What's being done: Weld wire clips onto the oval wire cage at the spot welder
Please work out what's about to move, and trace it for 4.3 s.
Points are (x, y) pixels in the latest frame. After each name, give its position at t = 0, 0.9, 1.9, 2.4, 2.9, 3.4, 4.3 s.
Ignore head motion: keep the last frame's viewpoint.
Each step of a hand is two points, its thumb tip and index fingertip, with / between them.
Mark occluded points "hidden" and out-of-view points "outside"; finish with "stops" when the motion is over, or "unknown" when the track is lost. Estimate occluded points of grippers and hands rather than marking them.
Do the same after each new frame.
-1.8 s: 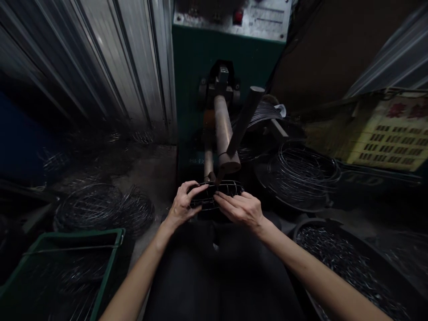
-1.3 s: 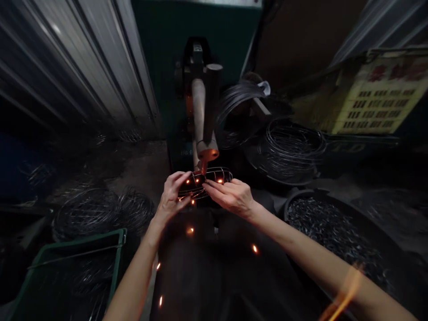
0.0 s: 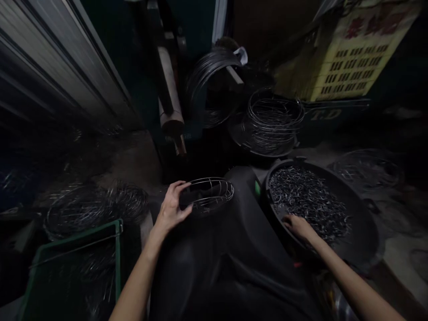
oval wire cage: (206, 194) (203, 190) (199, 187) (199, 185) (207, 184) (209, 189) (205, 184)
small wire clip: hidden hidden hidden hidden hidden (210, 186) (205, 176)
left hand: (192, 202)/(191, 183) (193, 196)/(194, 179) (188, 193)/(186, 176) (188, 191)/(185, 175) (196, 190)/(191, 175) (197, 194)/(197, 176) (190, 191)/(190, 174)
right hand: (287, 221)/(286, 222) (208, 196)/(202, 185) (203, 189)/(200, 182) (214, 193)/(209, 190) (255, 196)/(251, 193) (215, 190)/(209, 188) (208, 186)/(210, 189)

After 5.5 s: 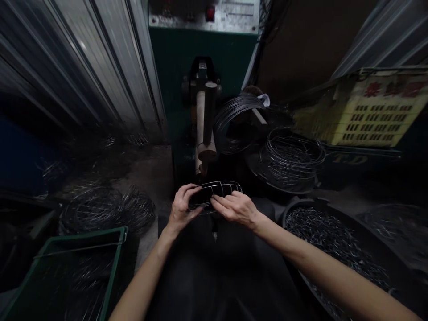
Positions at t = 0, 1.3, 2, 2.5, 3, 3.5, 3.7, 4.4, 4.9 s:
oval wire cage: (214, 197) (209, 187) (206, 188) (219, 207) (212, 204) (216, 205) (214, 205) (212, 200) (210, 191)
small wire clip: (212, 192) (206, 180) hidden hidden hidden hidden hidden hidden hidden
small wire clip: hidden hidden hidden hidden hidden (216, 197) (212, 195) (210, 191) (206, 183)
left hand: (201, 203)/(200, 188) (196, 193)/(194, 179) (190, 199)/(181, 183) (198, 217)/(195, 195) (193, 214)/(189, 193) (200, 210)/(204, 191) (198, 210)/(199, 190) (197, 206)/(197, 188) (195, 196)/(194, 181)
right hand: (217, 202)/(211, 200) (213, 191)/(205, 189) (289, 222)/(287, 217) unknown

